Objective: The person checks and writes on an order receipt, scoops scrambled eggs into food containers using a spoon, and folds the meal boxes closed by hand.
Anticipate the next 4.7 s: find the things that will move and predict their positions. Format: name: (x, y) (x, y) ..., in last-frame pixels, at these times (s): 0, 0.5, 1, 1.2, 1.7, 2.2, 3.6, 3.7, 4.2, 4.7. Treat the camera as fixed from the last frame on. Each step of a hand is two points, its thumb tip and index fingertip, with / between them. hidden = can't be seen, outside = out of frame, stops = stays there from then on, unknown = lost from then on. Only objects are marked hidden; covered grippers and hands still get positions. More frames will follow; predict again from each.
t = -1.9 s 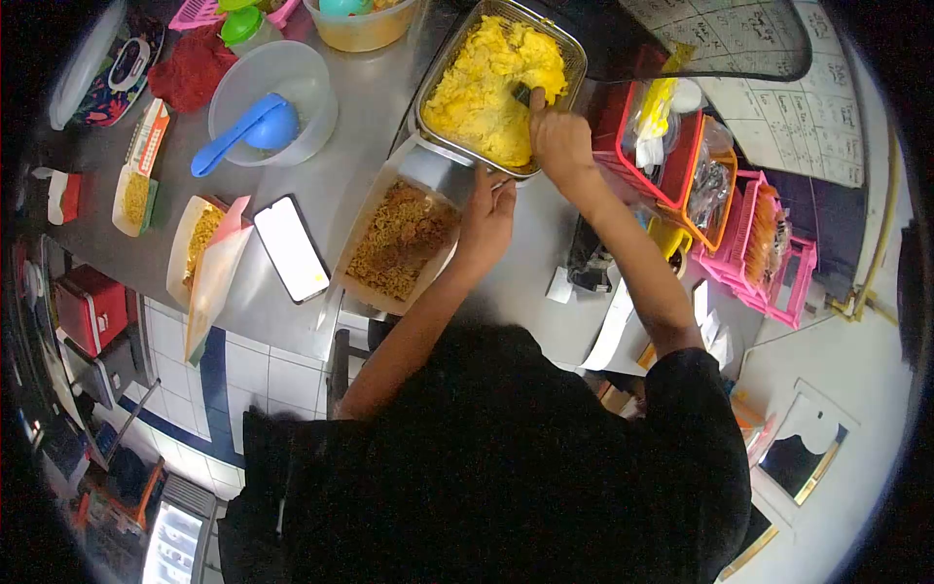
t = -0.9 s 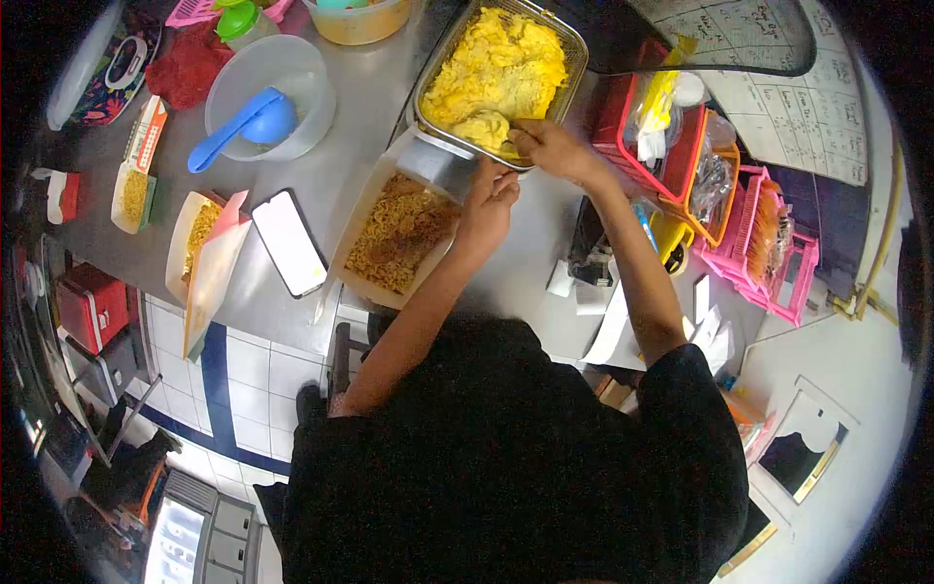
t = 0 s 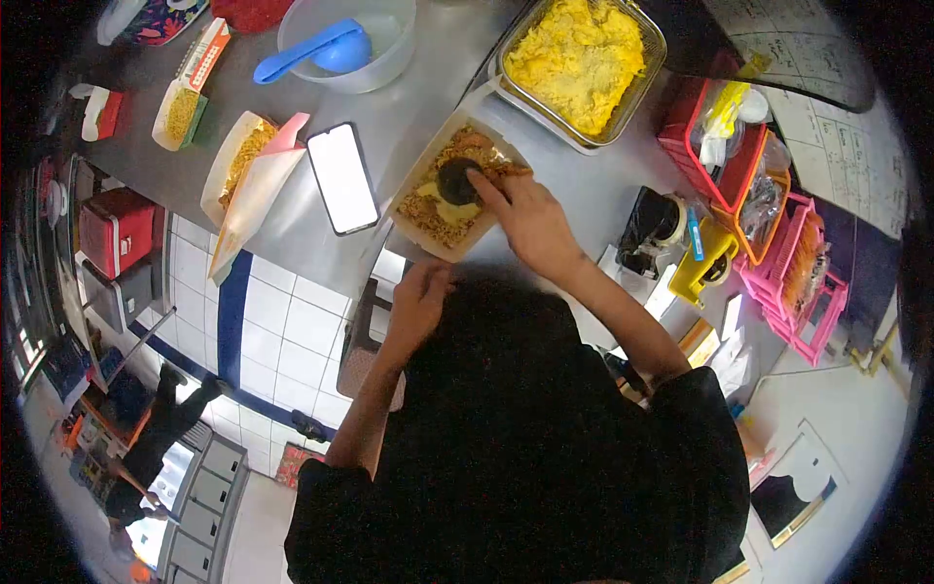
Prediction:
black serving spoon: (467, 181) (592, 79) (589, 92) stops
white and yellow meal box: (455, 190) (448, 189) (482, 219) (532, 230) (532, 230) (532, 230) (532, 230) (532, 230) (529, 226) (533, 219)
light blue pen: hidden hidden hidden hidden (668, 350) (658, 348) (675, 324) (677, 313) (682, 320) (682, 320)
left hand: (443, 273)/(445, 266) (425, 253)/(403, 229) (444, 220)/(439, 207) (543, 263)/(543, 243) (619, 359)/(635, 347) (613, 358)/(631, 348) (616, 355)/(636, 344) (612, 330)/(630, 316) (494, 173)/(482, 161) (553, 163)/(532, 158)
right hand: (504, 218)/(477, 171) (624, 116)/(630, 79) (665, 316)/(662, 318) (673, 311)/(676, 315) (664, 334)/(663, 338) (651, 329)/(654, 339) (679, 317)/(678, 318) (678, 314)/(680, 314) (618, 237)/(628, 215) (608, 209)/(613, 191)

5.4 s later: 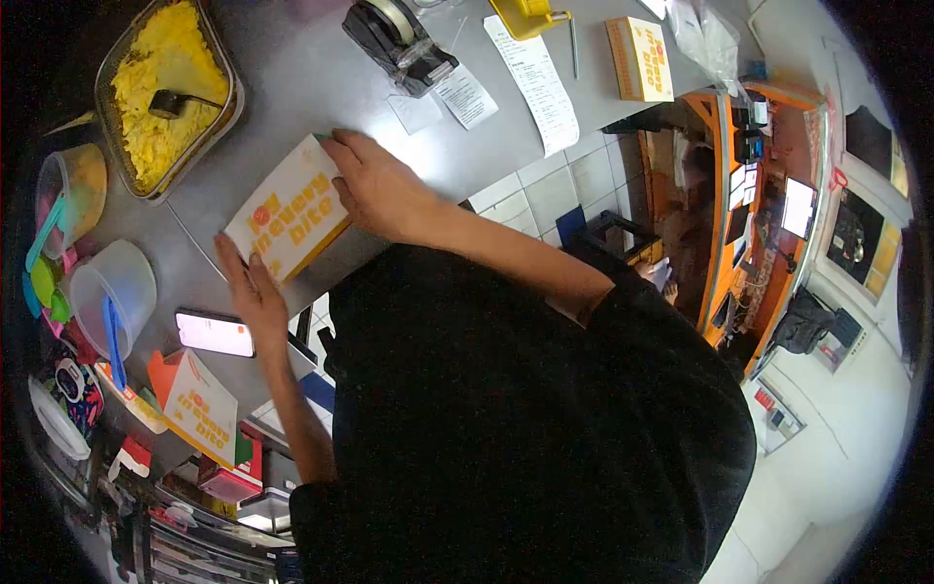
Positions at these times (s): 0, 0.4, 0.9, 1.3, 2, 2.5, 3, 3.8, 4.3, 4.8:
white and yellow meal box: (289, 212) (291, 219) (293, 216) (300, 211) (315, 190) (314, 186) (313, 185) (322, 171) (330, 160) (329, 166)
left hand: (251, 255)/(229, 231) (229, 263)/(232, 249) (247, 262)/(235, 243) (280, 264)/(234, 215) (328, 262)/(290, 179) (318, 242)/(304, 187) (316, 245)/(306, 196) (337, 213)/(323, 159) (350, 204)/(328, 156) (354, 203)/(323, 154)
right hand: (345, 177)/(328, 135) (331, 151)/(330, 148) (338, 165)/(330, 141) (370, 192)/(369, 165) (351, 192)/(359, 145) (346, 195)/(361, 143) (380, 171)/(361, 136) (554, 8)/(540, 8) (551, 30)/(548, 36) (379, 185)/(381, 187)

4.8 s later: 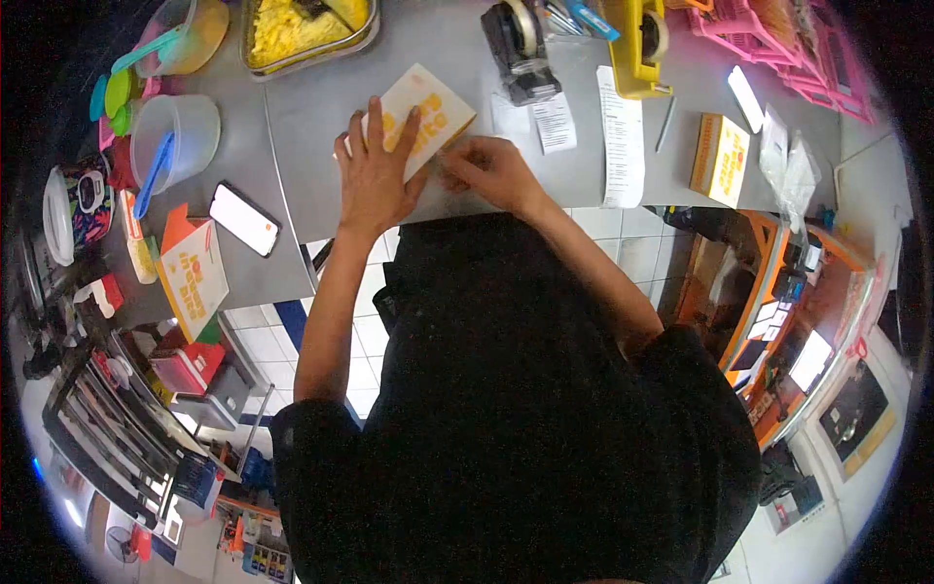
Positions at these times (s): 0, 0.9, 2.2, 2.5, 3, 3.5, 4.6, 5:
black serving spoon: (321, 7) (321, 7) (321, 7) (321, 7) (321, 7) (318, 4) outside (311, 14)
white and yellow meal box: (420, 121) (422, 119) (735, 149) (742, 165) stops
white and yellow meal box: (193, 276) (193, 276) (192, 272) (190, 278) (225, 285) (287, 168) (272, 159) (272, 159)
left hand: (424, 165)/(420, 110) (424, 167)/(394, 108) (185, 303)/(186, 312) (188, 302)/(189, 303) (215, 295)/(218, 285) (196, 179)/(213, 139) (312, 52)/(297, 50) (327, 54)/(306, 39)
right hand: (452, 160)/(453, 164) (447, 170)/(426, 158) (737, 129)/(765, 128) (316, 218)/(292, 182) (258, 207)/(247, 185) (332, 5)/outside outside (330, 19)/(318, 2)

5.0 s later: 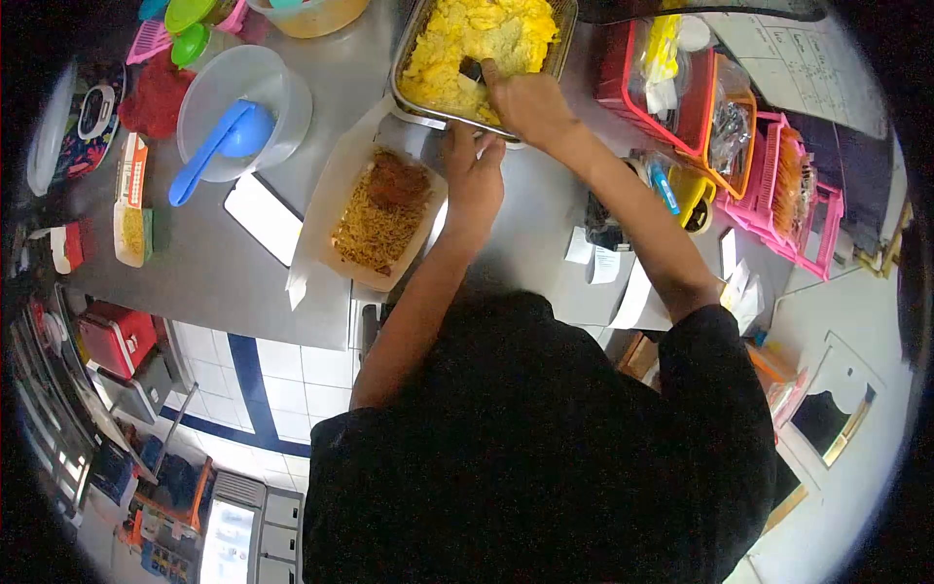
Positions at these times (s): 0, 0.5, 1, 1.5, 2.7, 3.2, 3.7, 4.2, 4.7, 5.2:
black serving spoon: (477, 72) (470, 83) (473, 87) (524, 75) (494, 83) (493, 101) stops
white and yellow meal box: (379, 212) (379, 212) (379, 212) (379, 212) (355, 217) (451, 246) (495, 257) stops
light blue pen: (671, 277) (671, 277) (671, 277) (671, 277) (671, 277) (671, 277) (668, 269) (651, 322) stops
left hand: (500, 146)/(476, 107) (500, 150)/(473, 110) (495, 150)/(479, 111) (452, 219)/(466, 204) (358, 285)/(347, 261) (416, 269)/(408, 251) (605, 337)/(620, 326) stops
right hand: (496, 94)/(494, 67) (477, 98)/(469, 80) (481, 102)/(473, 88) (541, 76)/(529, 88) (520, 110)/(524, 77) (593, 269)/(604, 252) (660, 280)/(662, 284) (638, 310)/(644, 312) stops

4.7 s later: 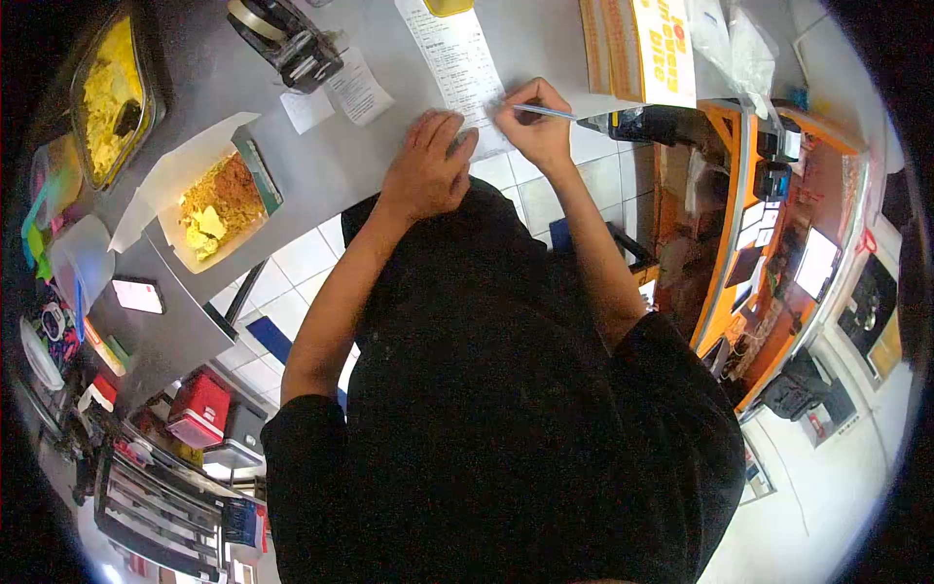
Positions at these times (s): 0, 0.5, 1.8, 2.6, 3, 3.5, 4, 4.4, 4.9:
white and yellow meal box: (217, 206) (217, 206) (217, 206) (211, 206) (196, 206) (225, 200) (231, 198) (239, 198) (240, 190)
light blue pen: (544, 111) (543, 114) (566, 114) (502, 47) stops
left hand: (462, 165)/(473, 135) (461, 166)/(473, 135) (427, 189)/(442, 162) (129, 230)/(135, 206) (103, 217)/(124, 205) (170, 245)/(160, 215) (158, 244)/(169, 228) (170, 246)/(169, 222) (198, 260)/(174, 206)
right hand: (500, 107)/(513, 107) (500, 110)/(515, 109) (553, 91)/(536, 109) (195, 133)/(189, 116) (158, 137)/(175, 126) (226, 194)/(221, 161) (214, 167)/(242, 154) (244, 184)/(244, 161) (253, 223)/(273, 182)

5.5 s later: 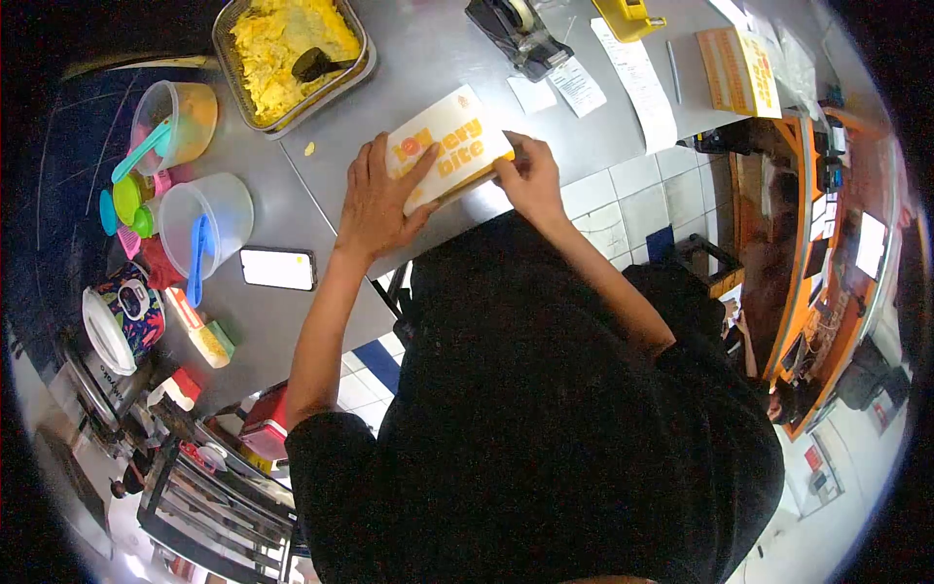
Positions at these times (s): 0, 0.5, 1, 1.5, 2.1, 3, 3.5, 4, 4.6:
white and yellow meal box: (442, 150) (451, 141) (453, 141) (456, 130) (460, 128) (418, 124) (396, 136) (407, 133) (407, 133)
small green and orange noodle box: (209, 339) (209, 339) (209, 339) (209, 339) (209, 339) (209, 339) (242, 362) (363, 277) (350, 245)
left hand: (428, 202)/(435, 147) (456, 185)/(465, 137) (453, 185)/(463, 137) (467, 175)/(470, 124) (472, 167)/(448, 118) (214, 364)/(222, 386) (267, 369)/(268, 362) (401, 299)/(410, 289) (300, 262)/(283, 275)
right hand: (498, 159)/(505, 135) (534, 124)/(527, 125) (655, 12)/(642, 11) (659, 38)/(656, 41) (481, 167)/(481, 173) (454, 153)/(428, 131) (412, 190)/(387, 178) (377, 244)/(369, 213) (318, 216)/(309, 197)

